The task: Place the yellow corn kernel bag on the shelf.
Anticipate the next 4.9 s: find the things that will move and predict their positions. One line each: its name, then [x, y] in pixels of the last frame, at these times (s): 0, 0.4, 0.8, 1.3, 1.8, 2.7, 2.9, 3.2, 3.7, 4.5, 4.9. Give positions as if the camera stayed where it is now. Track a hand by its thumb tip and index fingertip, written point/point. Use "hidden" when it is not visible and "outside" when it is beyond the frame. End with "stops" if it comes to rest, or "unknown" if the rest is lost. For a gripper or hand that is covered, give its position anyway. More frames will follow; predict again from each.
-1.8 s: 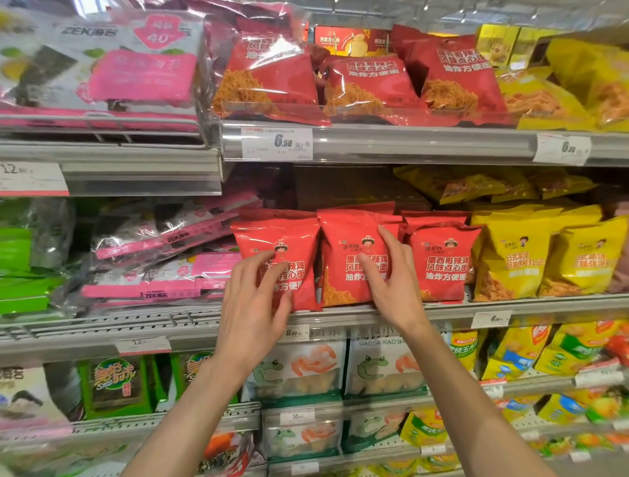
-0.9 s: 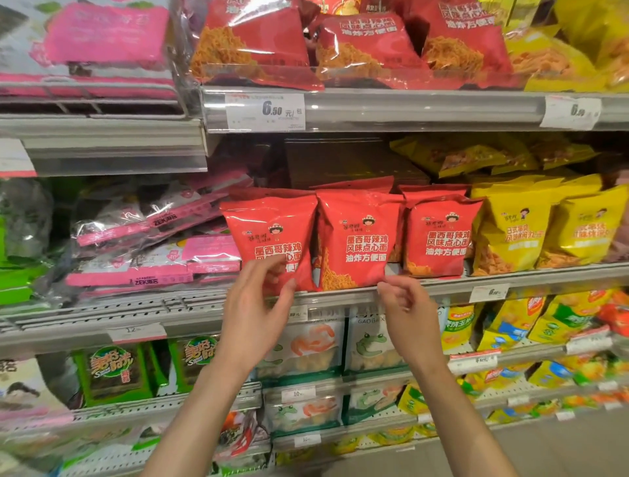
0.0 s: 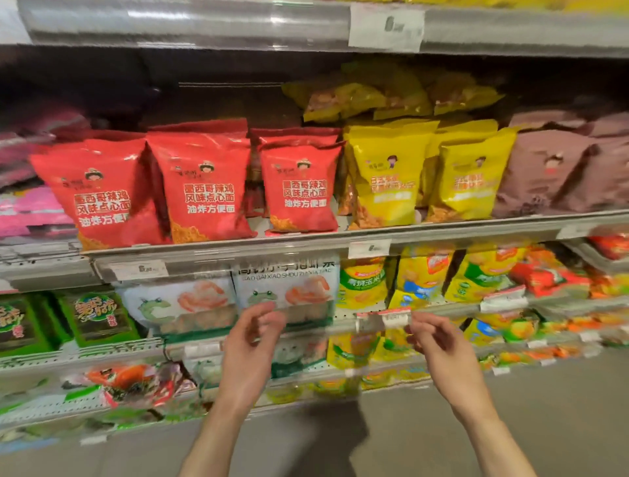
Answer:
yellow corn kernel bag with blue band: [421, 278] [421, 278] [421, 278] [421, 278] [421, 278] [430, 276] [430, 278] [426, 279] [418, 280] [437, 291] [439, 287]
yellow corn kernel bag with green band: [484, 272] [484, 272] [484, 272] [484, 272] [484, 272] [490, 268] [492, 268] [498, 267] [508, 263] [519, 258] [527, 259]
left hand: [278, 321]/[279, 311] [349, 309]/[353, 302] [380, 293]/[380, 286] [434, 290]/[436, 282] [431, 273]/[395, 266] [437, 262]/[438, 274] [442, 270]/[445, 276] [445, 272]/[434, 270] [439, 275]/[430, 273] [454, 288]/[465, 291] [463, 274]/[451, 267]
right hand: [415, 326]/[410, 319] [472, 326]/[470, 320] [508, 317]/[503, 311] [528, 285]/[526, 282] [519, 276]/[515, 272] [511, 249]/[519, 233] [508, 251]/[520, 233] [516, 250]/[515, 242] [519, 248]/[519, 241] [516, 253]/[511, 253] [518, 253]/[508, 253]

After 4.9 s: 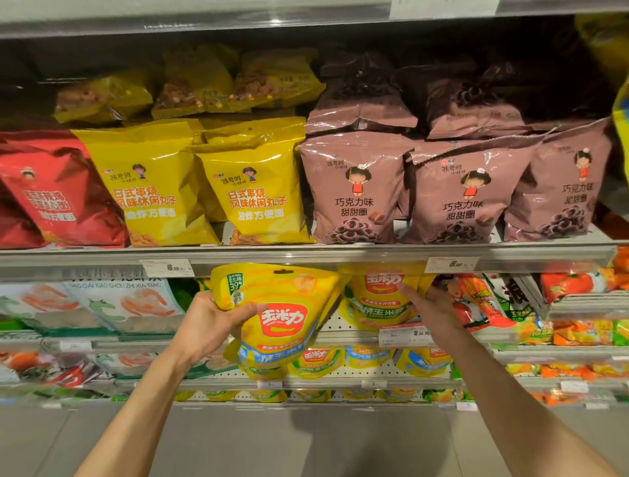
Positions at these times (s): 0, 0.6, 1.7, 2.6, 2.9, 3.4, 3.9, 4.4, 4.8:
yellow corn kernel bag with blue band: [276, 317] [227, 308] [268, 320] [389, 299] [392, 298] [389, 299] stops
yellow corn kernel bag with green band: [381, 295] [314, 298] [314, 292] stops
left hand: [260, 309]/[260, 297] [204, 301]/[203, 294] [246, 311]/[245, 303] [373, 303]/[353, 289] [374, 290]/[352, 297] [378, 284]/[359, 287] [373, 285]/[359, 298] [372, 273]/[363, 285] [384, 293]/[361, 283]
right hand: [398, 283]/[397, 281] [330, 284]/[331, 292] [351, 315]/[351, 299] [414, 308]/[417, 300] [410, 303]/[418, 287] [405, 295]/[416, 282] [407, 292]/[412, 287] [403, 285]/[409, 282] [403, 298]/[414, 284]

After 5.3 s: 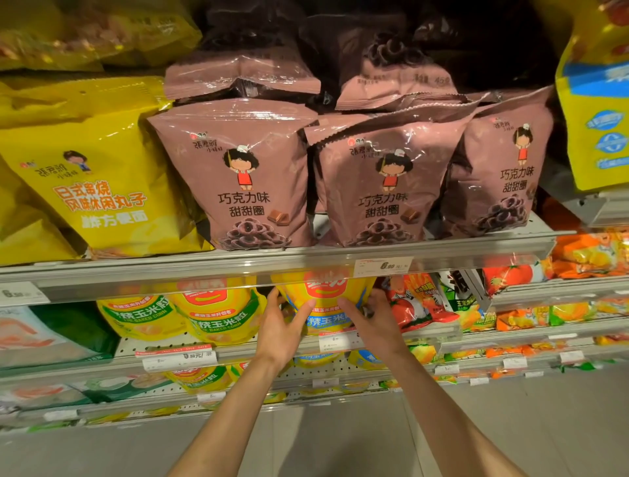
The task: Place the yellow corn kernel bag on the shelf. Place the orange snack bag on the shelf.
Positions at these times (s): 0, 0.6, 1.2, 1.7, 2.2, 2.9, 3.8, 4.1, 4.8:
red tomato potato snack bag: [418, 301] [418, 301] [418, 301] [418, 301] [418, 301] [418, 301] [426, 301] [434, 312] [491, 341]
left hand: [315, 300]/[296, 287] [258, 321]/[246, 325] [220, 314]/[172, 302] [226, 352]/[218, 339] [250, 382]/[248, 371] [381, 337]/[380, 334] [411, 312]/[405, 300] [411, 331]/[400, 313] [500, 367]/[472, 341]
right hand: [341, 300]/[353, 295] [334, 308]/[349, 287] [333, 304]/[345, 286] [371, 340]/[369, 340] [427, 392]/[414, 385] [483, 331]/[485, 336] [445, 302]/[440, 297] [453, 306]/[457, 310] [498, 382]/[499, 363]

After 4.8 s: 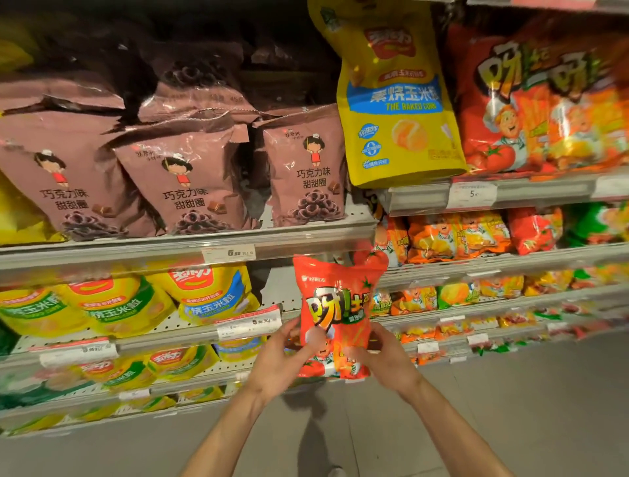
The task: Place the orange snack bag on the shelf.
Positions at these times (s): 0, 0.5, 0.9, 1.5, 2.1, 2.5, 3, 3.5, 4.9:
red tomato potato snack bag: [336, 317] [391, 280] [473, 192] [507, 149] [509, 147] [482, 145] [408, 119] [402, 117] [405, 113]
yellow corn kernel bag with blue band: [395, 93] [395, 93] [395, 93] [392, 115] [366, 108] [339, 112] [295, 122] [302, 124] [302, 194]
left hand: [327, 335]/[317, 317] [384, 305]/[374, 277] [431, 171]/[399, 188] [400, 122]/[376, 117] [367, 110]/[340, 102] [322, 117]/[307, 112] [278, 139]/[256, 123] [286, 146]/[256, 128] [282, 249]/[252, 213]
right hand: [345, 352]/[352, 337] [402, 316]/[413, 293] [498, 211]/[497, 185] [555, 137]/[528, 131] [549, 136]/[529, 130] [524, 129]/[503, 130] [439, 86]/[442, 93] [422, 100]/[456, 85] [333, 233]/[345, 202]

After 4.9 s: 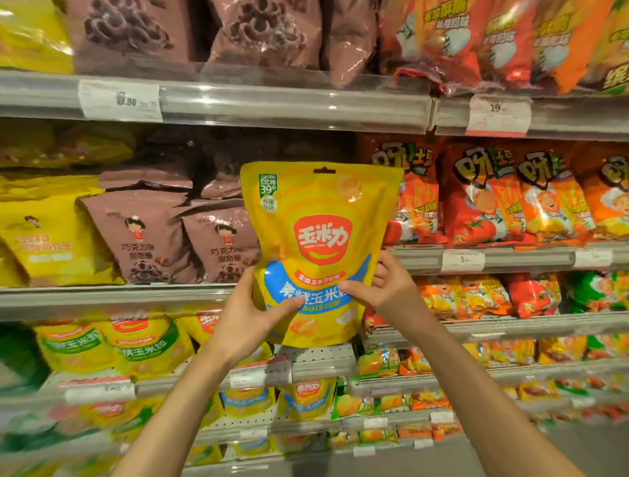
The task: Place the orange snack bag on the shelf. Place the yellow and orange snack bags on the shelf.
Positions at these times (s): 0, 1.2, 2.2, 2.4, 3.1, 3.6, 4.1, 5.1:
yellow corn kernel bag with blue band: [319, 254] [315, 332] [310, 336] [310, 335] [308, 333] stops
left hand: [302, 297]/[279, 267] [302, 338]/[292, 333] [304, 318]/[290, 323] [301, 322]/[287, 324] [282, 336]/[271, 323] [284, 362]/[282, 354] [369, 345]/[371, 339] [627, 262]/[614, 267]
right hand: [343, 287]/[354, 262] [326, 338]/[341, 321] [325, 319]/[342, 312] [324, 325]/[336, 318] [336, 340]/[339, 335] [380, 365]/[374, 365] [465, 358]/[459, 359] outside

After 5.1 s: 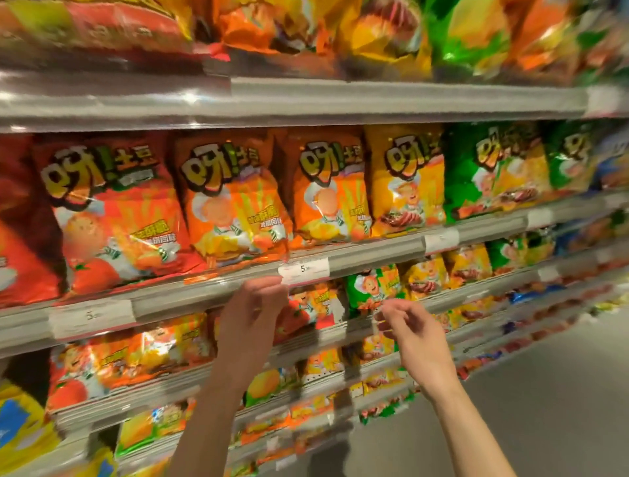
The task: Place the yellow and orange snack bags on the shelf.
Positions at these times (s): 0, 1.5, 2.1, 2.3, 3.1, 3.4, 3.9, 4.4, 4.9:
yellow steak potato snack bag: [385, 34] [385, 34] [385, 34] outside outside outside outside outside outside
left hand: [285, 288]/[287, 292] [410, 63]/[407, 53] [385, 6]/outside outside outside outside outside outside outside
right hand: [385, 306]/[380, 307] [529, 81]/[518, 78] [422, 28]/outside [396, 49]/outside [406, 13]/outside [425, 1]/outside outside outside outside

